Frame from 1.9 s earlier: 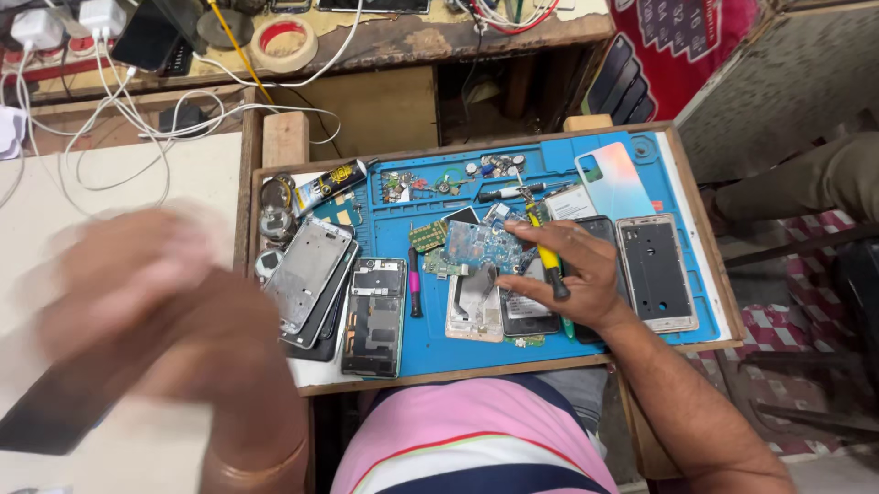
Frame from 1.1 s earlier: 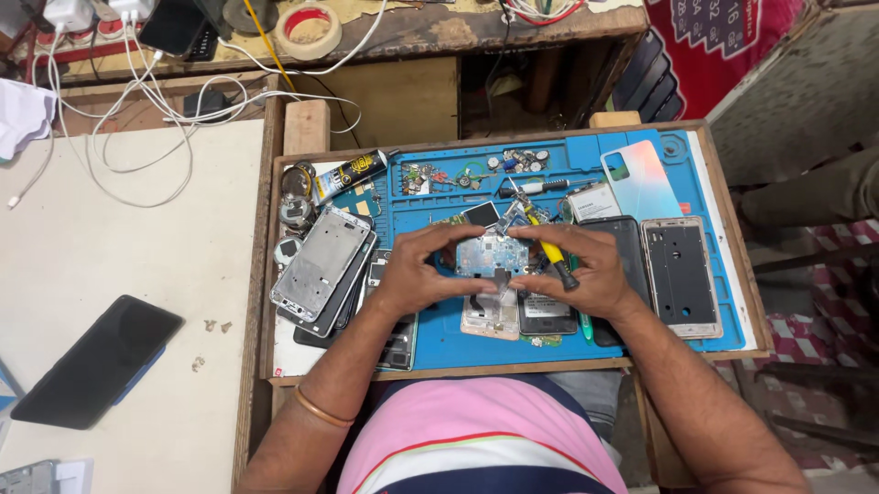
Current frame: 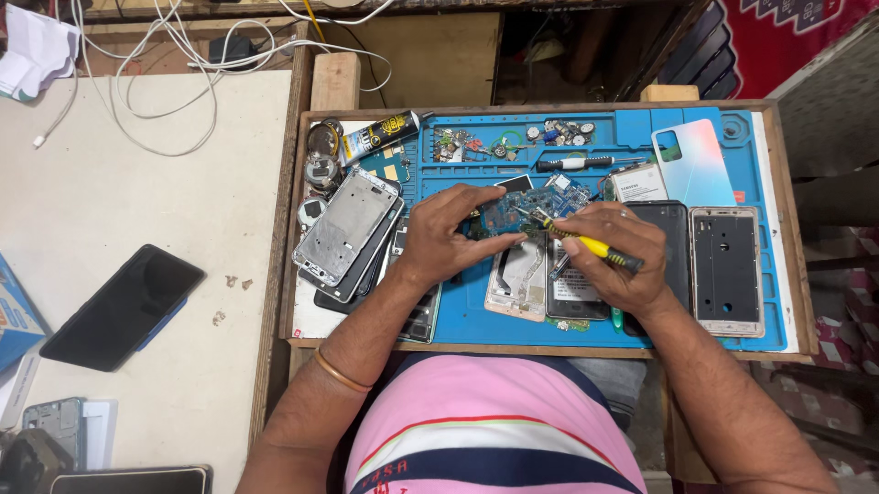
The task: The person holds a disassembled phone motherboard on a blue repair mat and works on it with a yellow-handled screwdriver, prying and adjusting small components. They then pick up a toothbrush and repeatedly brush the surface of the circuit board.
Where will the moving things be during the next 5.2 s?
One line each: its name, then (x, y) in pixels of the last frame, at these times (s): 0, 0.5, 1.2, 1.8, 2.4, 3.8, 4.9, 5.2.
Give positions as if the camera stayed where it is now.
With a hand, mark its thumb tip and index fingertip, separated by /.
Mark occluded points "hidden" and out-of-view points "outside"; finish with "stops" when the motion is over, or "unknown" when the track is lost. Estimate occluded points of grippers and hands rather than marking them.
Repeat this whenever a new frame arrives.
blue phone motherboard: (515, 213) (520, 201) (547, 237) (548, 247) (556, 239) (545, 212) (546, 216) (547, 220)
yellow-handled screwdriver: (588, 244) (647, 217) (618, 232) (608, 244) (618, 239) (613, 246) (627, 220) (627, 224)
left hand: (517, 240)/(499, 191) (524, 233)/(501, 182) (539, 268)/(532, 209) (539, 276)/(527, 219) (539, 269)/(530, 213) (539, 240)/(511, 197) (534, 252)/(517, 190) (535, 257)/(520, 194)
right hand: (566, 241)/(562, 225) (624, 206)/(619, 185) (577, 250)/(589, 211) (563, 280)/(574, 223) (572, 277)/(586, 218) (588, 243)/(583, 224) (587, 236)/(597, 202) (582, 247)/(594, 207)

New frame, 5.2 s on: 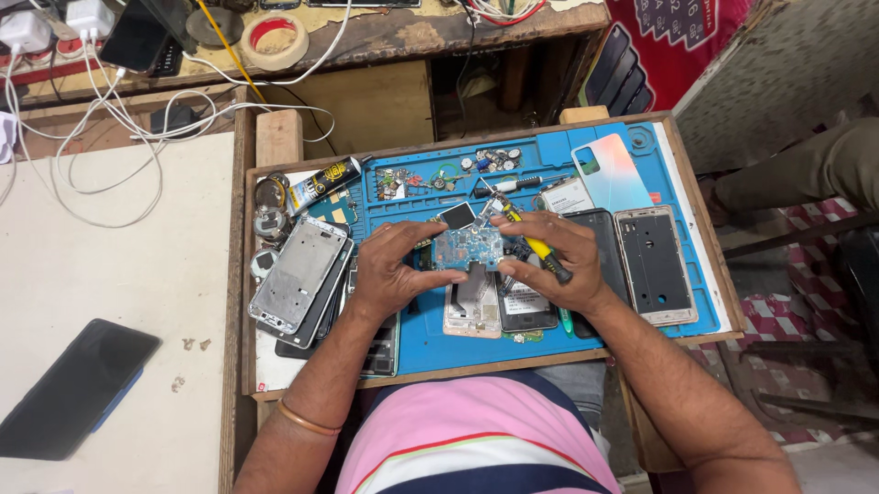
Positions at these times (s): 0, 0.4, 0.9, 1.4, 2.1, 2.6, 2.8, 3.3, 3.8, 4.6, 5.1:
blue phone motherboard: (467, 248) (472, 254) (480, 265) (481, 263) (463, 230) (467, 228) (467, 227) (465, 229) (467, 230) (469, 237) (465, 244)
left hand: (463, 284)/(441, 228) (464, 294)/(443, 235) (467, 302)/(457, 242) (469, 301)/(457, 242) (462, 265)/(428, 224) (461, 265)/(434, 215) (461, 266)/(434, 211) (461, 267)/(433, 212) (460, 267)/(434, 215) (464, 272)/(437, 220) (463, 277)/(438, 225)
right hand: (501, 268)/(503, 231) (507, 282)/(506, 236) (515, 262)/(514, 242) (519, 251)/(517, 239) (504, 246)/(507, 220) (506, 247)/(511, 232) (505, 248)/(510, 234) (505, 247)/(510, 226) (507, 246)/(511, 232) (505, 257)/(512, 239) (505, 261)/(515, 222)

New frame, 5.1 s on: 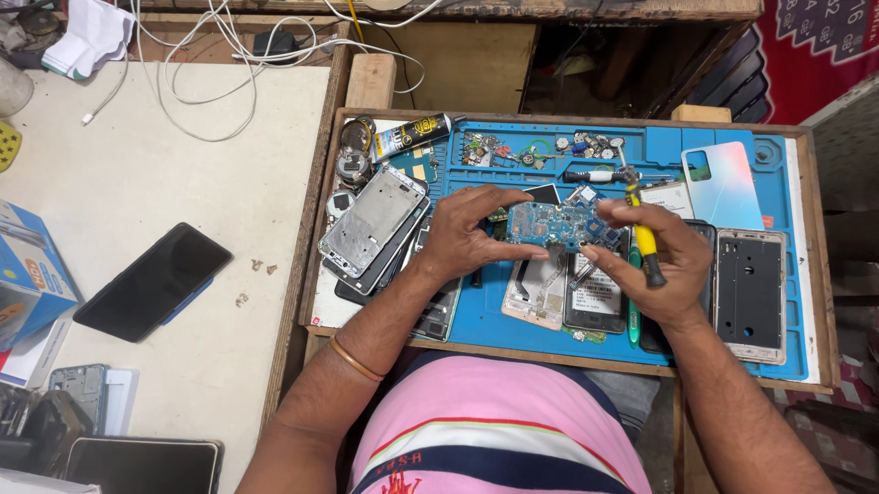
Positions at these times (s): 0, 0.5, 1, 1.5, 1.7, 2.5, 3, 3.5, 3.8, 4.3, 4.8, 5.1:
blue phone motherboard: (551, 225) (551, 241) (549, 242) (554, 243) (555, 232) (545, 218) stops
yellow-handled screwdriver: (641, 235) (634, 237) (618, 244) (624, 244) (628, 235) (599, 268) (606, 259) (626, 255) (622, 259) (623, 260) (637, 256) (636, 247)
left hand: (540, 259)/(527, 200) (535, 271)/(534, 210) (532, 276)/(535, 214) (538, 274)/(535, 214) (543, 265)/(539, 203) (543, 246)/(525, 198) stops
right hand: (590, 252)/(613, 214) (596, 254)/(607, 220) (595, 250)/(593, 237) (599, 243)/(594, 230) (605, 232)/(602, 220) (576, 263)/(575, 244) (589, 251)/(584, 235) (607, 243)/(600, 228) (604, 247)/(596, 233) (602, 248)/(594, 236) (622, 243)/(615, 233) (622, 238)/(614, 222)

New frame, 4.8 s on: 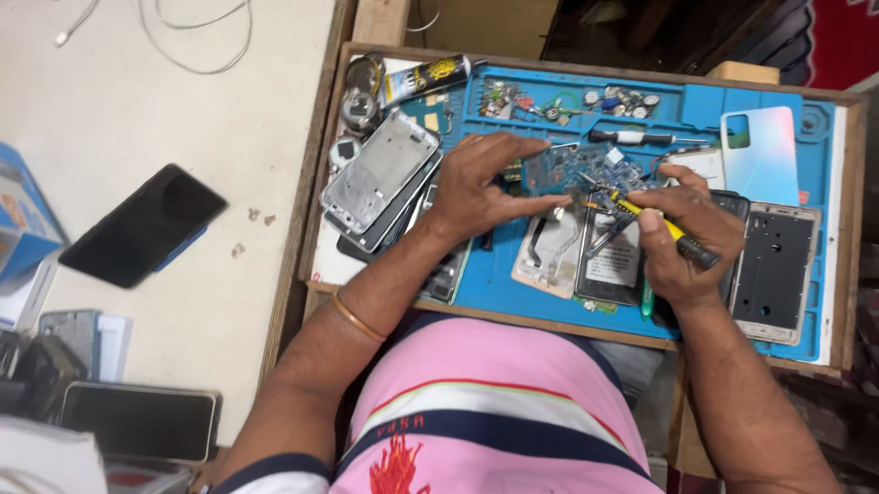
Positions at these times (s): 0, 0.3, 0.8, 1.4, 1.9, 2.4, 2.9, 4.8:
blue phone motherboard: (563, 170) (561, 173) (563, 170) (557, 157) (561, 166) (561, 160) (564, 166) (574, 218)
yellow-handled screwdriver: (661, 225) (661, 216) (646, 218) (675, 207) (644, 218) (671, 205) (656, 221) (643, 218)
left hand: (561, 210)/(544, 151) (559, 206)/(546, 148) stops
right hand: (647, 210)/(639, 199) (647, 205)/(638, 187) (626, 209)/(624, 187) (665, 197)/(655, 179) (626, 210)/(621, 194) (653, 189)/(645, 179) (635, 209)/(627, 193) (613, 213)/(610, 213)

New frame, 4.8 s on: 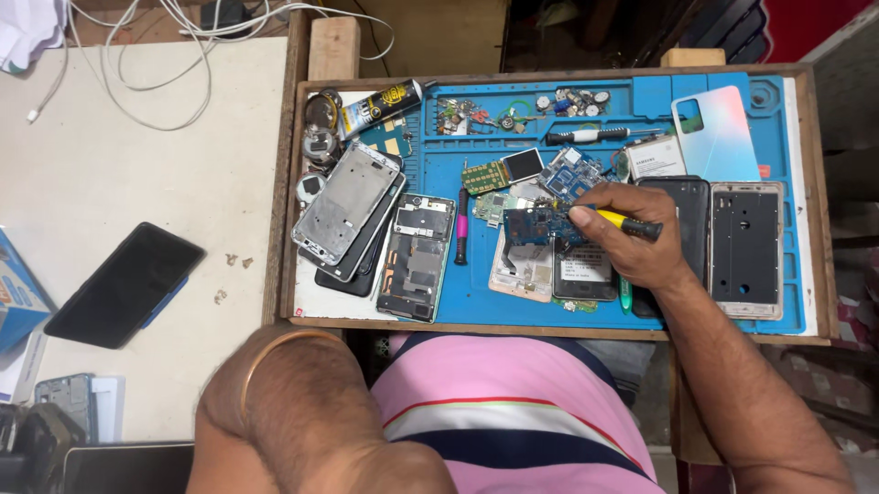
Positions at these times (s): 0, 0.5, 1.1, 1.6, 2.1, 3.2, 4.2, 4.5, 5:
blue phone motherboard: (541, 225) (543, 226) (574, 197) (565, 199) (554, 205) (532, 185) (527, 171) (530, 172) (544, 189)
yellow-handled screwdriver: (607, 217) (610, 217) (647, 200) (634, 201) (631, 194) (608, 226) (629, 207) (664, 184) (629, 188)
right hand: (577, 216)/(575, 215) (579, 216)/(576, 215) (619, 188)/(610, 191) (604, 189)/(597, 191) (605, 182)/(597, 178) (585, 218)/(578, 205) (607, 198)/(601, 186) (641, 170)/(634, 153) (577, 230)/(611, 159)

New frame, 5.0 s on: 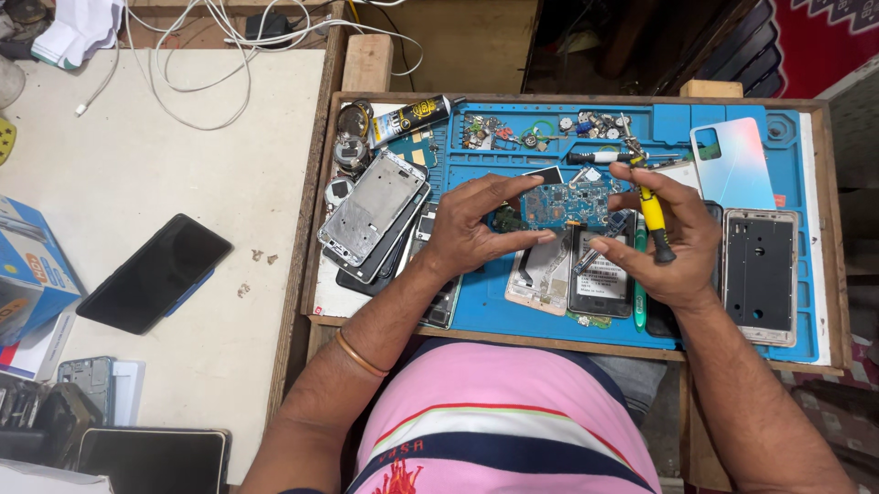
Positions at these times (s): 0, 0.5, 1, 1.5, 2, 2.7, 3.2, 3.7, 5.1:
blue phone motherboard: (566, 204) (567, 207) (566, 207) (569, 211) (562, 214) (557, 219) (558, 219) (559, 220) (536, 186)
yellow-handled screwdriver: (650, 209) (643, 215) (642, 220) (643, 221) (637, 222) (630, 222) (630, 223) (632, 223) (651, 219)
left hand: (547, 242)/(540, 178) (546, 243)/(539, 177) (544, 244)/(538, 176) (543, 245)/(541, 182) (540, 250)/(536, 187) (544, 256)/(540, 194) (545, 251)/(542, 191) (547, 253)/(544, 192) (540, 221)/(520, 167)
right hand: (596, 246)/(633, 180) (594, 247)/(624, 185) (589, 247)/(621, 188) (591, 251)/(620, 191) (589, 252)/(616, 191) (585, 257)/(607, 196) (585, 254)/(607, 195) (585, 255)/(607, 196) (624, 216)/(623, 193)

